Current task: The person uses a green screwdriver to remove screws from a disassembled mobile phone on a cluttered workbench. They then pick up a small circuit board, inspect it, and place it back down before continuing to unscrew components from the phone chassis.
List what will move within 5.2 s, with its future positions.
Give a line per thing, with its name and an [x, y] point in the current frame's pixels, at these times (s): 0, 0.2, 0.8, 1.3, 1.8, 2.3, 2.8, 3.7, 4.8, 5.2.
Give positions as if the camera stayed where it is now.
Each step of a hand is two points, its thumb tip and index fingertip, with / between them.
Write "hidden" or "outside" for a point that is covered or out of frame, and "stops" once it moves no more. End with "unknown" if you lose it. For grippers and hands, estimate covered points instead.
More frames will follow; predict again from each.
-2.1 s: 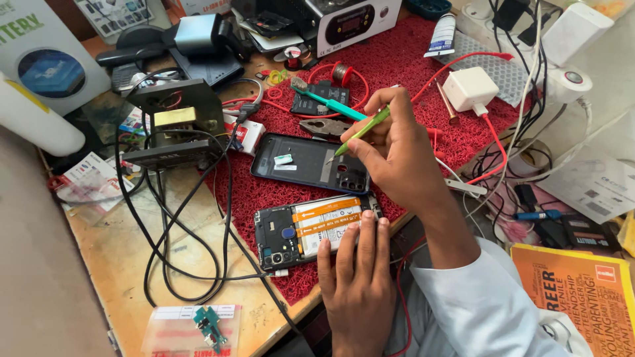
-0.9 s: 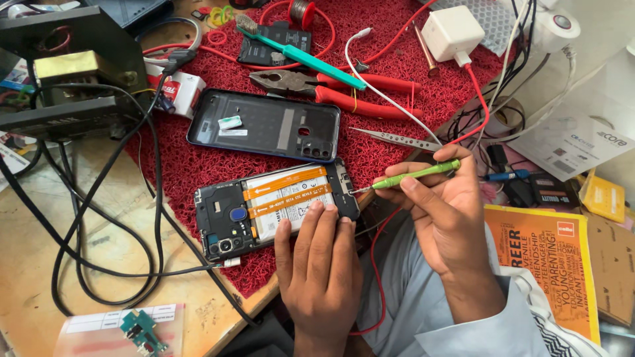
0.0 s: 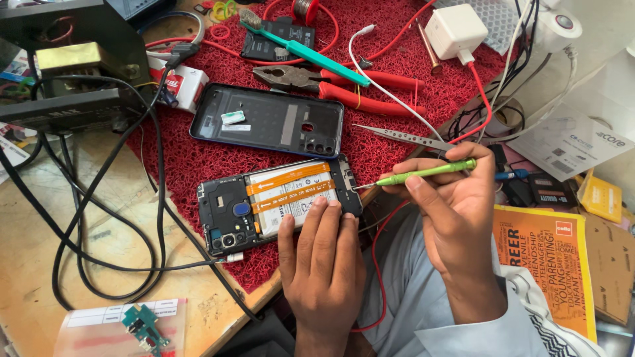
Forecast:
green screwdriver: [417, 176] [421, 176] [425, 184] [400, 171] [406, 174] [387, 173] [392, 150] [389, 164] [388, 163] [384, 171]
right hand: [415, 179]/[450, 152] [415, 181]/[456, 156] [412, 187]/[458, 173] [385, 187]/[408, 154] [391, 186]/[423, 156] [361, 178]/[390, 140] [359, 176]/[401, 130] [364, 183]/[398, 141] [366, 177]/[395, 136] [374, 187]/[391, 152]

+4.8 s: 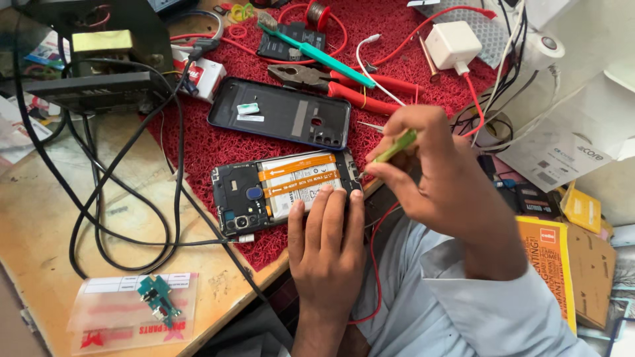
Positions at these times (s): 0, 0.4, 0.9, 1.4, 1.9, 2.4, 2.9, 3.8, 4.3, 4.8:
green screwdriver: [393, 150] [389, 157] [400, 148] [400, 156] [376, 75] [293, 49] [299, 55] [417, 137] [405, 135] [404, 136]
right hand: [372, 163]/[400, 124] [379, 172]/[396, 138] [376, 165]/[406, 123] [385, 170]/[409, 134] [358, 83]/[388, 37] [291, 52]/[309, 22] [295, 57]/[314, 26] [411, 139]/[448, 101] [399, 140]/[433, 105] [397, 142]/[432, 106]

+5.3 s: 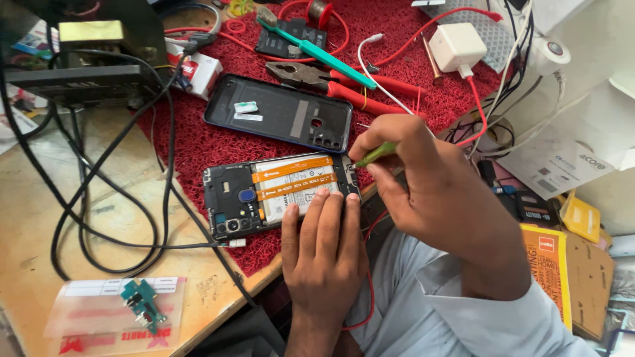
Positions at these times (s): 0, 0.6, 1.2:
green screwdriver: [377, 154] [391, 129] [389, 132]
right hand: [376, 168]/[386, 135] [362, 147]/[396, 101] [361, 154]/[390, 110]

